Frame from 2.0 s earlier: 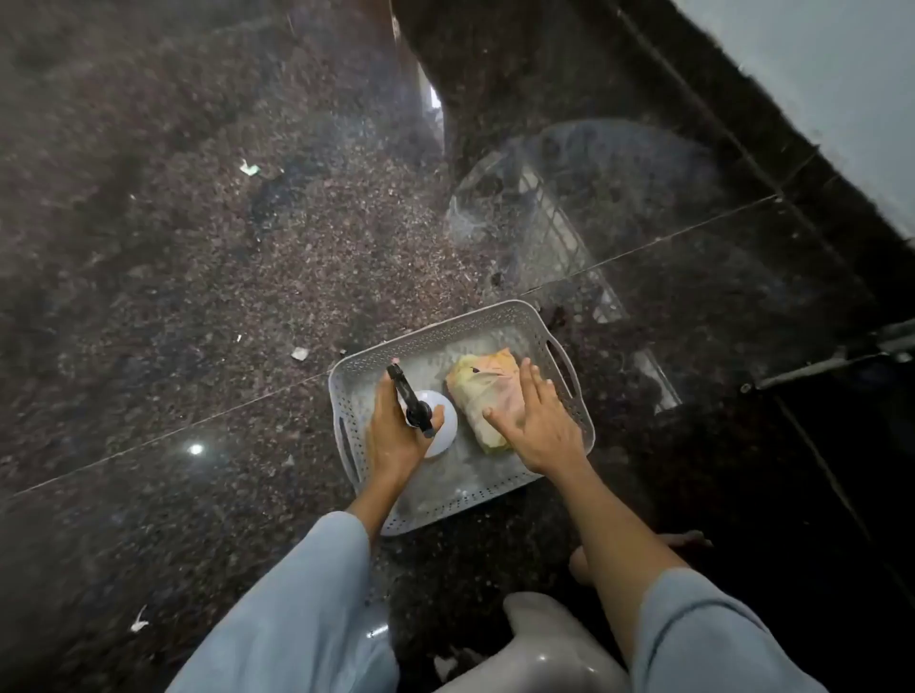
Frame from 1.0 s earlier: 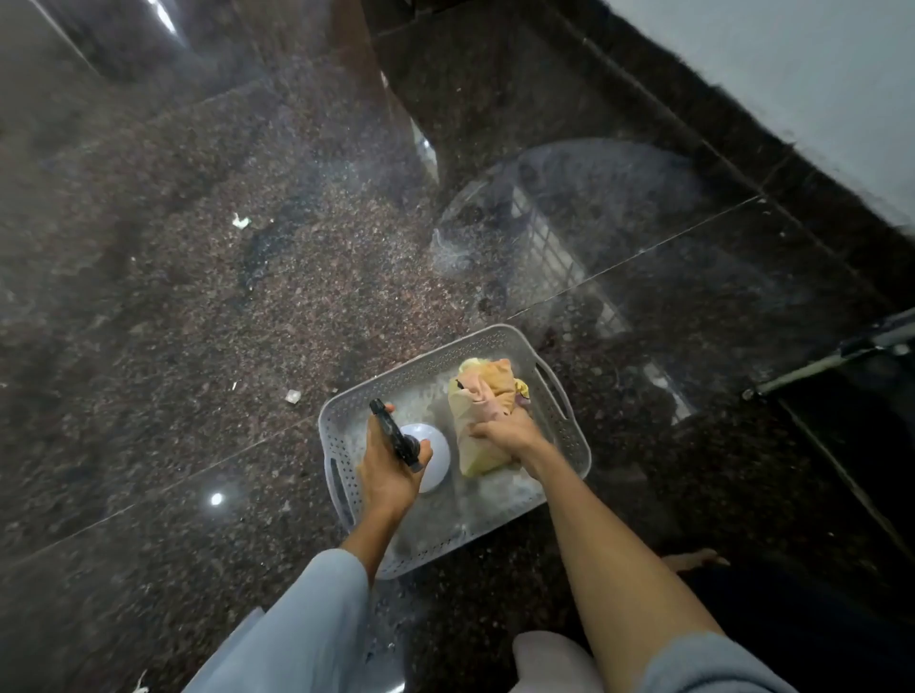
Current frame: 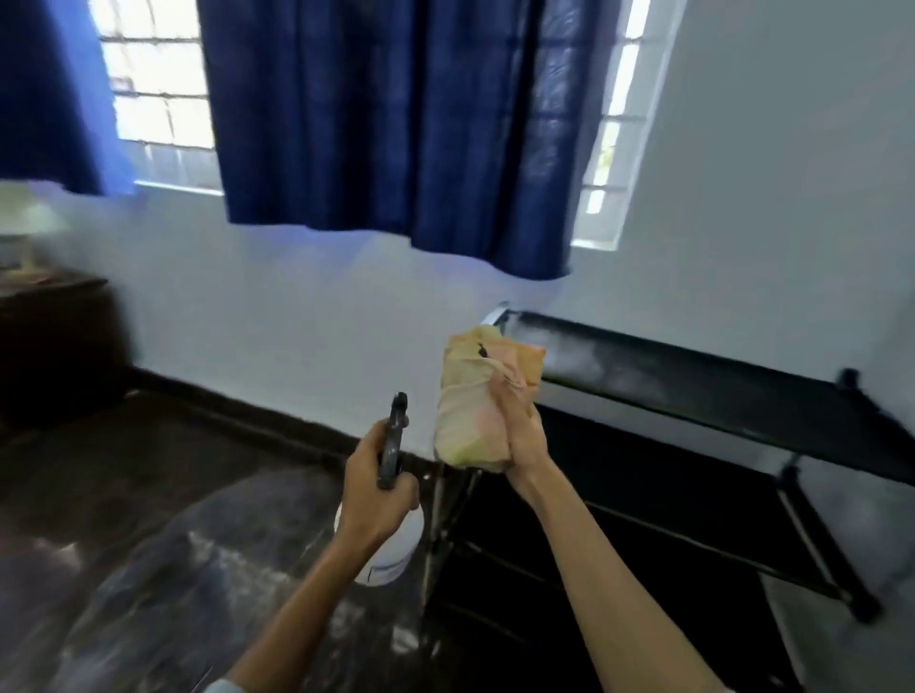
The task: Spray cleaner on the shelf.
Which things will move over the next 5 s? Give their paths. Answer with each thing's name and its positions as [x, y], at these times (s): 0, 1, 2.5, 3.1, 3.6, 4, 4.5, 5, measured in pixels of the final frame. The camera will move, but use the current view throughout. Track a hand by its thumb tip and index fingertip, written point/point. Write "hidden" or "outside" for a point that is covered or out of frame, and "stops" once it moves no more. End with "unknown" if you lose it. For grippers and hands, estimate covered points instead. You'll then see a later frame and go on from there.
white spray bottle with black trigger: [383, 522] [495, 571] [502, 592] [518, 593] [522, 576] [505, 513] [474, 422] [494, 396]
folded yellow and pink cloth: [483, 399] [580, 433] [589, 438] [591, 438] [585, 439] [627, 428] [730, 392] [762, 401]
left hand: [408, 484]/[416, 428] [538, 463]/[544, 498] [547, 513]/[533, 525] [581, 516]/[567, 527] [572, 493]/[557, 511] [535, 420]/[551, 424] [514, 358]/[521, 353] [533, 336]/[540, 333]
right hand: [480, 377]/[480, 377] [603, 412]/[577, 412] [617, 417]/[590, 421] [619, 419]/[593, 420] [609, 418]/[585, 419] [661, 411]/[636, 413] [781, 370]/[751, 376] [818, 382]/[780, 385]

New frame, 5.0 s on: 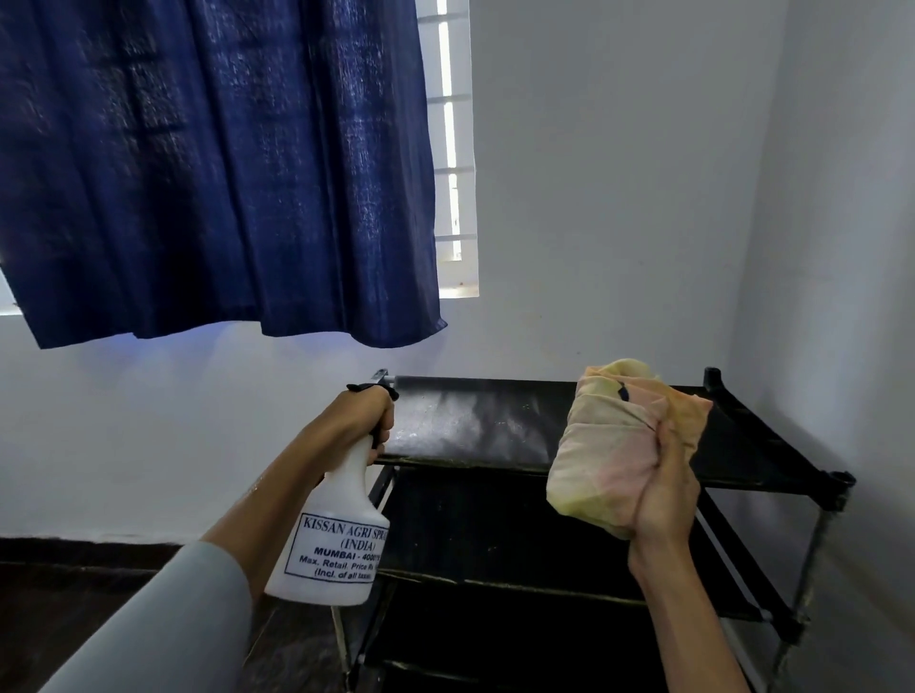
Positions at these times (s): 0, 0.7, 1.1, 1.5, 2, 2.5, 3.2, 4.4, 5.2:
white spray bottle with black trigger: [339, 514] [424, 562] [459, 547] [519, 533] [522, 536] [583, 542] [598, 565] outside outside
folded yellow and pink cloth: [622, 447] [687, 473] [733, 465] [776, 468] [808, 479] [876, 490] [872, 501] [539, 586] [602, 590]
left hand: [382, 423]/[386, 421] [473, 467]/[479, 473] [504, 452]/[515, 459] [549, 356]/[567, 438] [550, 393]/[563, 437] [616, 401]/[618, 444] [649, 421]/[657, 459] [368, 553]/[368, 596] [408, 541]/[414, 588]
right hand: [667, 417]/[639, 421] [743, 444]/[707, 445] [793, 439]/[758, 435] [846, 439]/[802, 439] [885, 447]/[835, 446] outside/[909, 469] outside/[906, 488] [553, 541]/[539, 559] [622, 548]/[607, 568]

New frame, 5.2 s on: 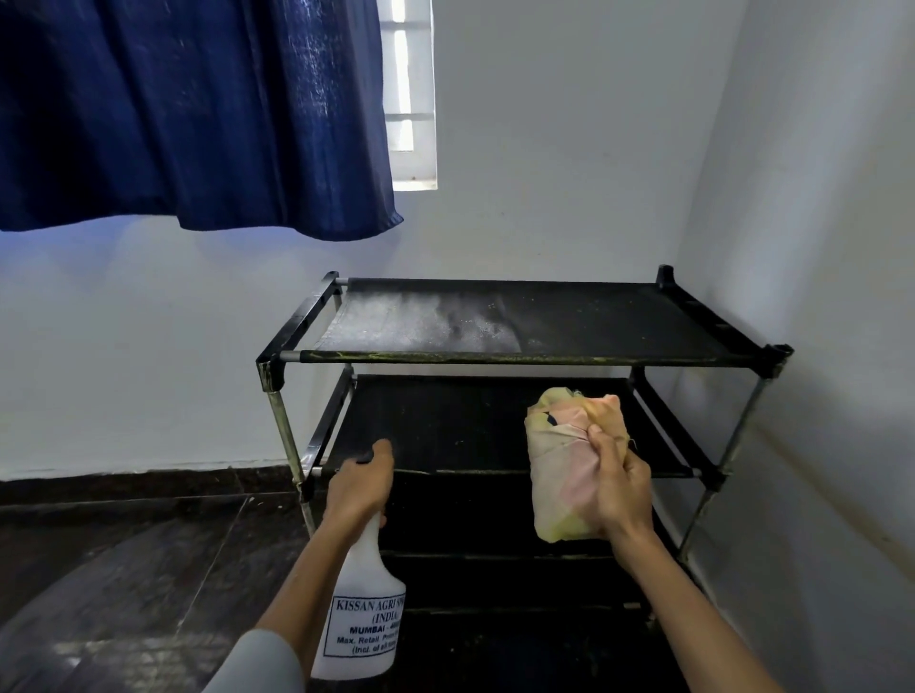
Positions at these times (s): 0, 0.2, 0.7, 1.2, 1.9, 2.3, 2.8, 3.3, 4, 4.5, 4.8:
white spray bottle with black trigger: [362, 582] [392, 580] [432, 561] [494, 548] [545, 542] [504, 554] outside [347, 689] [388, 665] [435, 654] [460, 652]
folded yellow and pink cloth: [572, 463] [595, 462] [650, 464] [708, 476] [731, 481] [678, 478] [526, 555] [543, 577] [626, 588] [629, 581] [640, 583]
left hand: [383, 437]/[393, 479] [424, 442]/[436, 483] [461, 431]/[474, 467] [522, 426]/[533, 457] [572, 421]/[583, 454] [521, 423]/[539, 461] [405, 580]/[404, 588] [379, 560]/[374, 589] [410, 554]/[392, 569] [471, 553]/[451, 558] [491, 554]/[480, 564]
right hand: [591, 425]/[576, 444] [616, 426]/[598, 444] [677, 428]/[658, 444] [745, 442]/[720, 462] [763, 445]/[743, 466] [707, 442]/[688, 461] [523, 496]/[527, 523] [545, 525]/[557, 551] [631, 537]/[625, 569] [635, 528]/[632, 559] [649, 533]/[639, 563]

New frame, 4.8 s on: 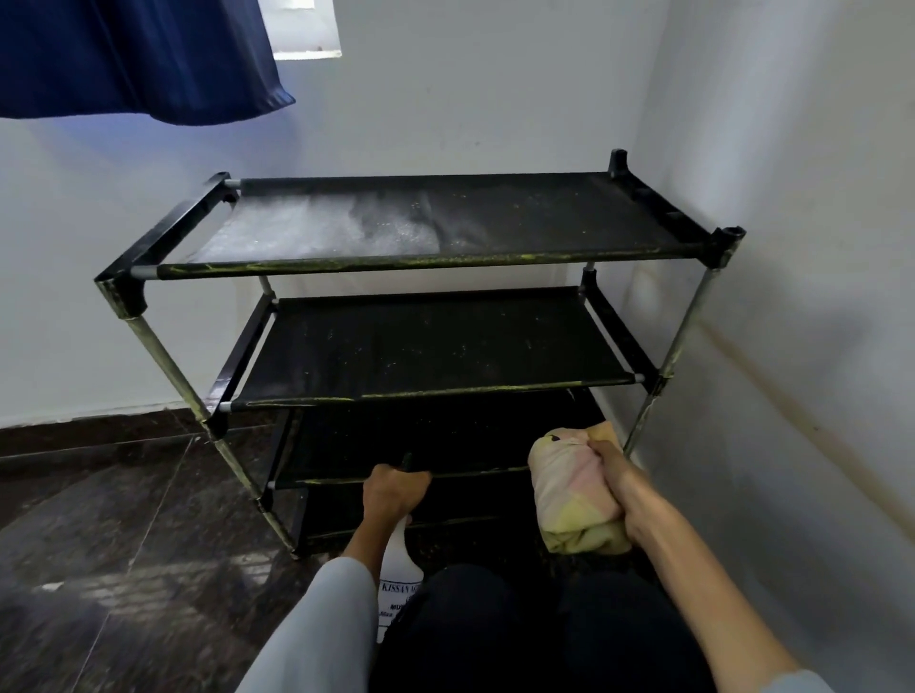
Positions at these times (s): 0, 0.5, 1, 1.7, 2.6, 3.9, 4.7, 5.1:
white spray bottle with black trigger: [397, 569] [448, 552] [478, 540] [390, 591] [312, 645] [470, 597] [438, 560] [397, 543]
folded yellow and pink cloth: [576, 489] [594, 485] [607, 488] [519, 509] [552, 580] [608, 571] [574, 529] [548, 506]
left hand: [428, 475]/[418, 485] [488, 472]/[474, 476] [530, 461]/[519, 464] [423, 516]/[419, 521] [348, 550]/[345, 555] [520, 537]/[516, 538] [498, 505]/[486, 490] [421, 464]/[421, 449]
right hand: [587, 441]/[577, 471] [610, 439]/[595, 468] [623, 439]/[613, 471] [536, 468]/[524, 486] [563, 543]/[559, 578] [628, 532]/[617, 563] [601, 494]/[570, 521] [584, 472]/[542, 498]

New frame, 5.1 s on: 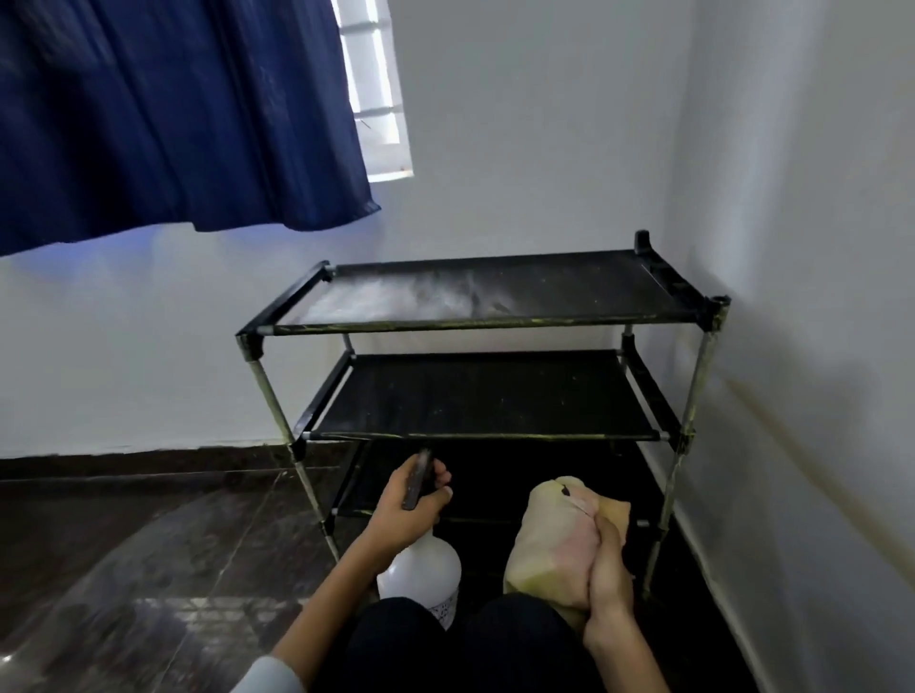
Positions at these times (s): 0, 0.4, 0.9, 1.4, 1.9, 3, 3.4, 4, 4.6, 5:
white spray bottle with black trigger: [420, 554] [342, 491] [333, 470] [396, 467] [500, 469] [329, 600] [325, 587] [405, 562] [498, 553] [517, 563]
folded yellow and pink cloth: [560, 544] [481, 455] [434, 482] [476, 479] [608, 482] [568, 498] [549, 495] [611, 487] [678, 537] [687, 549]
left hand: [447, 490]/[447, 476] [334, 402]/[347, 400] [328, 371]/[337, 383] [426, 367]/[422, 381] [548, 368]/[539, 380] [343, 487]/[340, 522] [354, 481]/[345, 503] [451, 473]/[435, 483] [564, 482]/[550, 481] [586, 516]/[579, 508]
right hand: [594, 513]/[558, 537] [504, 401]/[482, 431] [452, 421]/[434, 448] [503, 423]/[483, 446] [646, 425]/[623, 452] [582, 444]/[576, 468] [561, 436]/[560, 462] [633, 430]/[620, 454] [728, 492]/[686, 512] [732, 508]/[690, 530]

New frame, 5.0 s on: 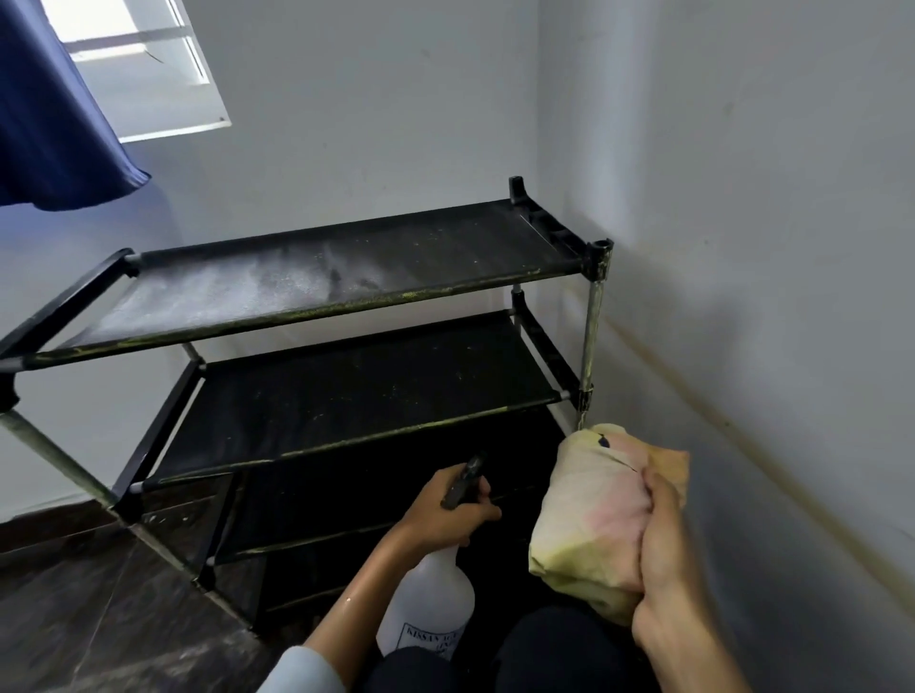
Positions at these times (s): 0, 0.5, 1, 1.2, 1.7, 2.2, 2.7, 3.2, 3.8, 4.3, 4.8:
white spray bottle with black trigger: [432, 579] [315, 666] outside outside [331, 677] [417, 646] [440, 641] outside hidden hidden outside
folded yellow and pink cloth: [603, 519] [544, 578] [522, 580] [525, 581] [544, 579] [606, 583] [632, 587] [581, 592] hidden hidden [606, 602]
left hand: [499, 505]/[491, 497] [316, 601]/[333, 579] [287, 592]/[288, 617] [265, 582]/[266, 607] [360, 571]/[357, 585] [459, 566]/[453, 572] [480, 562]/[472, 567] [396, 624]/[392, 619] unknown
right hand: [640, 466]/[603, 496] [573, 530]/[536, 565] [542, 532]/[513, 554] [541, 527]/[512, 551] [555, 524]/[532, 554] [631, 539]/[593, 552] [659, 541]/[621, 554] [601, 547]/[573, 567] unknown

